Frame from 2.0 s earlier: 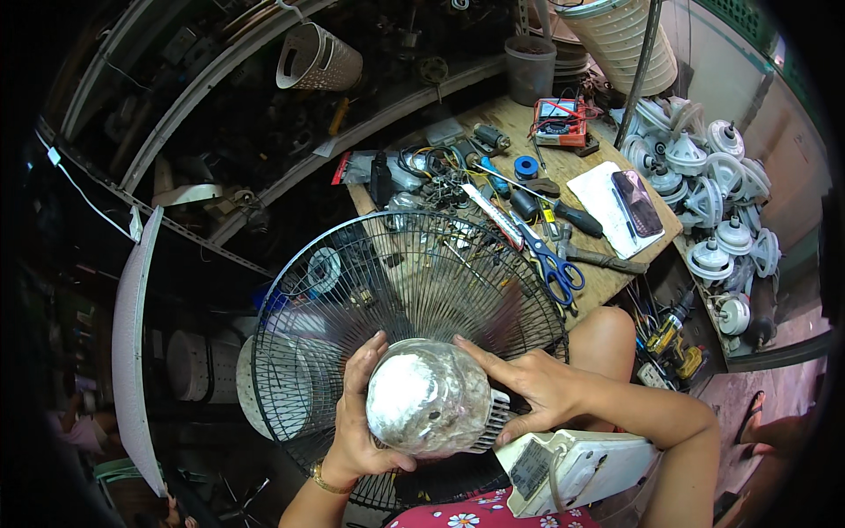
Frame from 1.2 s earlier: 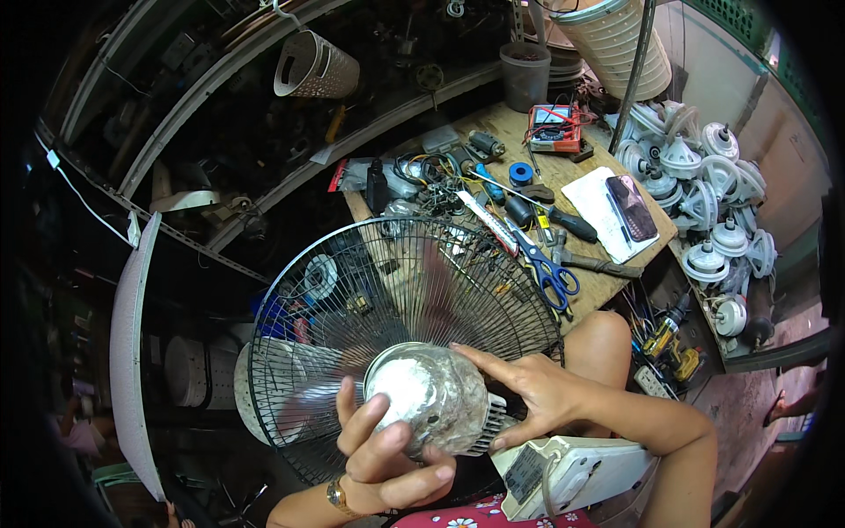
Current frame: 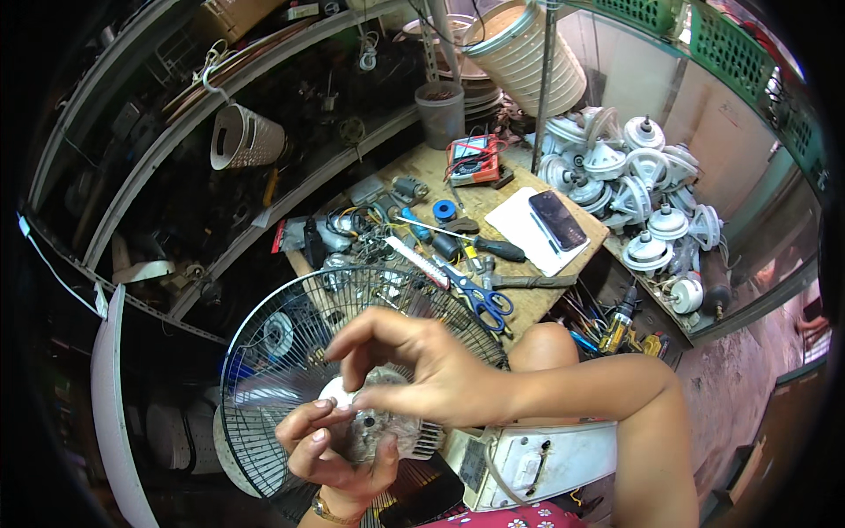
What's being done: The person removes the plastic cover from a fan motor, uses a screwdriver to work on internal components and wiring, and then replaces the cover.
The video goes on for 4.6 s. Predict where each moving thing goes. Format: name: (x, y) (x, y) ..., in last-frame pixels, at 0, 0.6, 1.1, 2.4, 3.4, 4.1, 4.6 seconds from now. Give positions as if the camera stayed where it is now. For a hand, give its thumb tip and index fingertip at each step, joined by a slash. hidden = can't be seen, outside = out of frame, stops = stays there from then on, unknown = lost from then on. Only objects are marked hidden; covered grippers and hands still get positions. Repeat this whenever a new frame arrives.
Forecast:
electric fan with black wire guard and white base: (372, 412) (382, 423) (379, 409) (408, 401) (406, 397) (387, 398) (384, 406)
left hand: (396, 442)/(317, 428) (325, 431)/(311, 417) (300, 418)/(297, 411) (328, 422)/(320, 416) (324, 427)/(314, 422) (302, 423)/(285, 425) (319, 430)/(309, 428)
right hand: (362, 398)/(337, 357) (338, 436)/(308, 376) (644, 249)/(646, 240) (581, 318)/(582, 312) (574, 317)/(574, 316) (573, 319)/(572, 315) (579, 312)/(581, 315)

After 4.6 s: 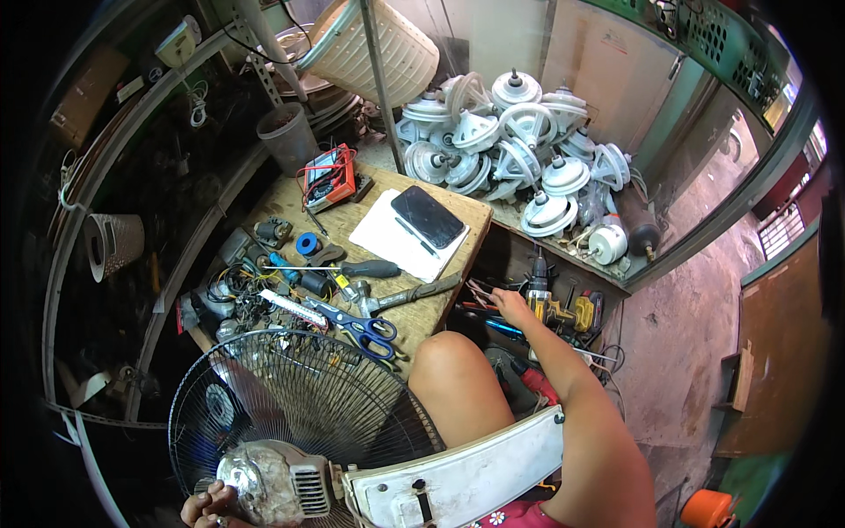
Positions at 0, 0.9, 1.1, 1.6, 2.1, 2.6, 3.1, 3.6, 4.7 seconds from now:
long screwdriver with blue and black handle: hidden (500, 287) (501, 312) (325, 472) (322, 482) (328, 468) (322, 448) (364, 248) (314, 265)
left hand: (216, 514)/(212, 512) (242, 517)/(231, 512) (251, 514)/(236, 512) (240, 510)/(232, 508) (246, 508)/(236, 510) (241, 501)/(232, 503) (239, 499)/(231, 499) (160, 458)/(169, 464) (258, 295)/(250, 280)
right hand: (491, 296)/(494, 298) (483, 294)/(491, 294) (497, 326)/(497, 303) (336, 476)/(301, 473) (326, 491)/(284, 481) (330, 488)/(314, 484) (318, 463)/(301, 461) (331, 272)/(306, 274) (289, 285)/(290, 287)

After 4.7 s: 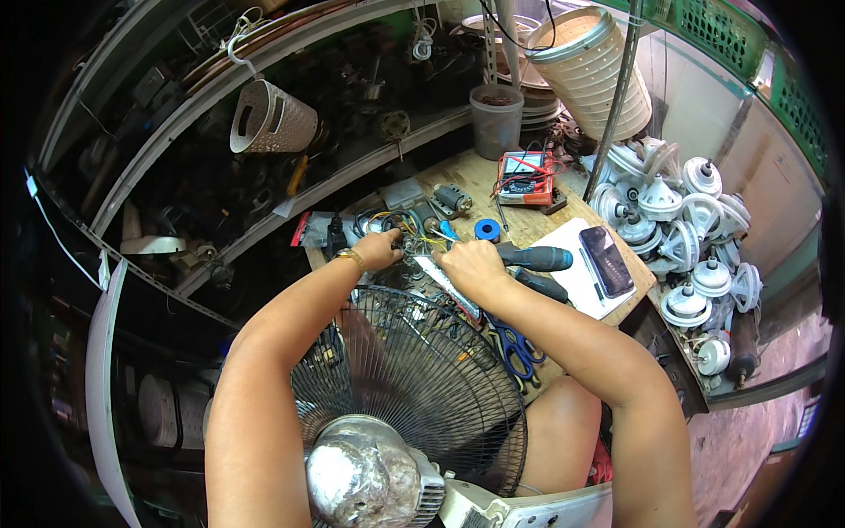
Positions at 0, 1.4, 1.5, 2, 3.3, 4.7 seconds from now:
long screwdriver with blue and black handle: (488, 256) (476, 256) (476, 256) (479, 255) (510, 250) (487, 468)
left hand: (401, 254)/(396, 234) (408, 248)/(405, 234) (408, 248)/(404, 234) (409, 249)/(404, 233) (385, 220)/(387, 215) (167, 406)/(124, 277)
right hand: (453, 263)/(451, 264) (442, 266)/(444, 267) (441, 265)/(443, 266) (440, 262)/(443, 262) (485, 258)/(462, 244) (510, 465)/(403, 427)

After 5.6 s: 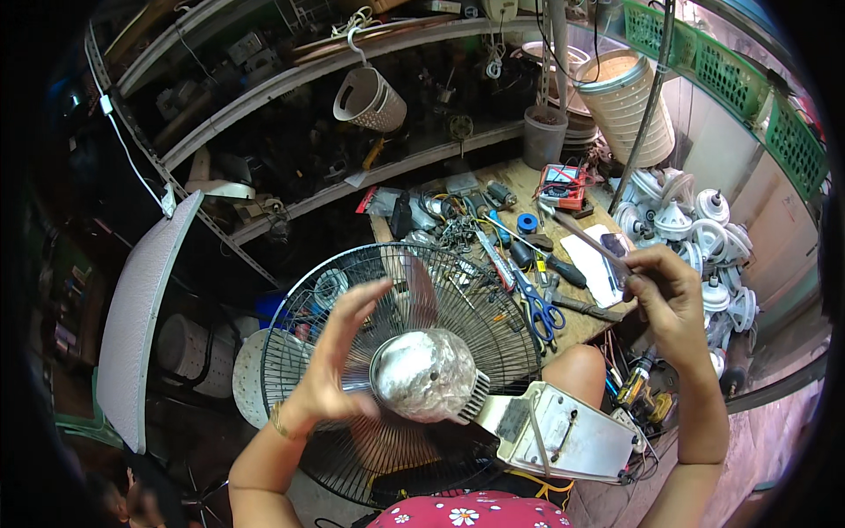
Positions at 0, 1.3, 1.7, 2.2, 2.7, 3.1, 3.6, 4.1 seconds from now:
electric fan with black wire guard and white base: (422, 376) (425, 367) (427, 366) (435, 359) (434, 354) stops
long screwdriver with blue and black handle: (634, 276) (607, 317) (603, 305) (593, 286) (585, 286) (590, 336) (605, 340) (612, 335)
left hand: (381, 426)/(374, 278) (439, 413)/(436, 409) (447, 405)/(466, 407) (450, 409)/(468, 401) (454, 404)/(470, 395) (452, 404)/(469, 394) (448, 398)/(468, 389) (445, 395)/(465, 387)
right hand: (632, 282)/(623, 272) (603, 328)/(587, 313) (591, 328)/(568, 307) (573, 319)/(542, 301) (542, 327)/(514, 311) (532, 367)/(516, 334) (506, 351)/(507, 343) (494, 354)/(493, 339)

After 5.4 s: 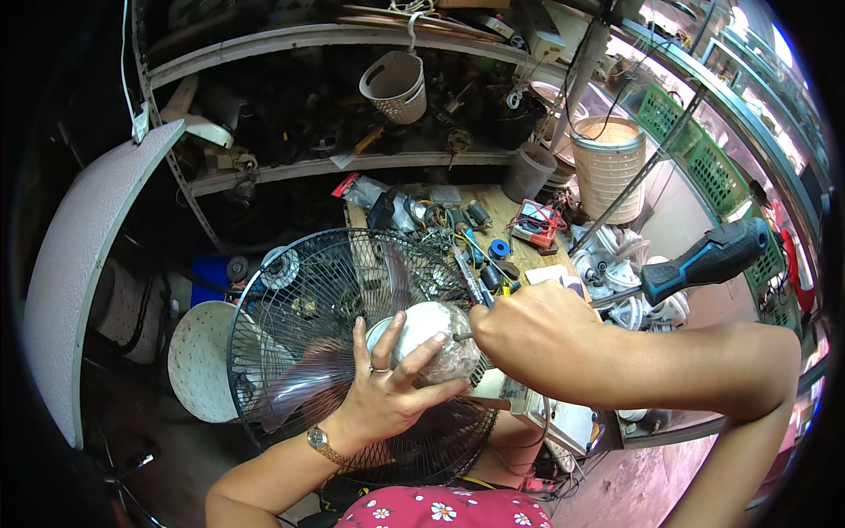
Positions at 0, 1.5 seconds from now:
electric fan with black wire guard and white base: (422, 347) (484, 367)
left hand: (439, 396)/(460, 388) (476, 329)/(466, 330)
right hand: (500, 344)/(508, 334) (714, 334)/(737, 250)

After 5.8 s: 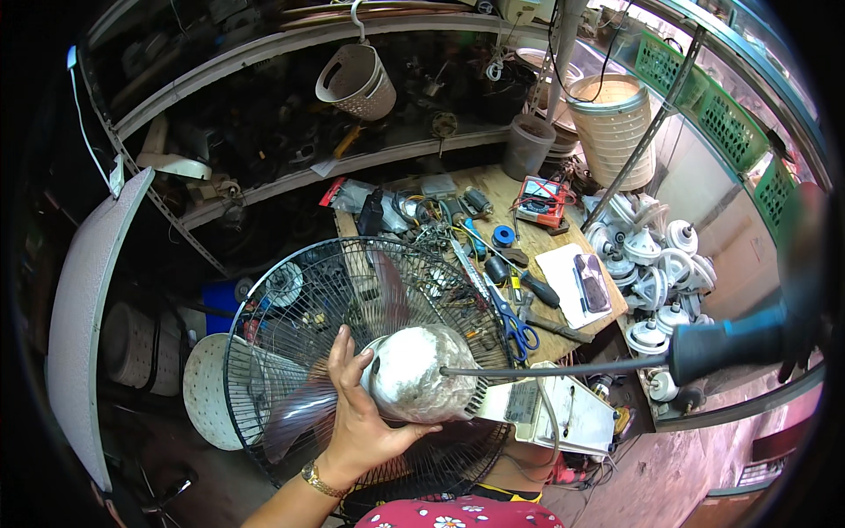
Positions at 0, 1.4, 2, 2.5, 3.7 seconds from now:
electric fan with black wire guard and white base: (419, 375) (417, 381) (415, 386) (406, 387) (400, 408)
long screwdriver with blue and black handle: (634, 364) (644, 393) (637, 403) (647, 292) hidden
left hand: (440, 430)/(369, 346) (433, 434)/(371, 357) (430, 438)/(370, 360) (408, 462)/(348, 341) (357, 403)/(330, 325)

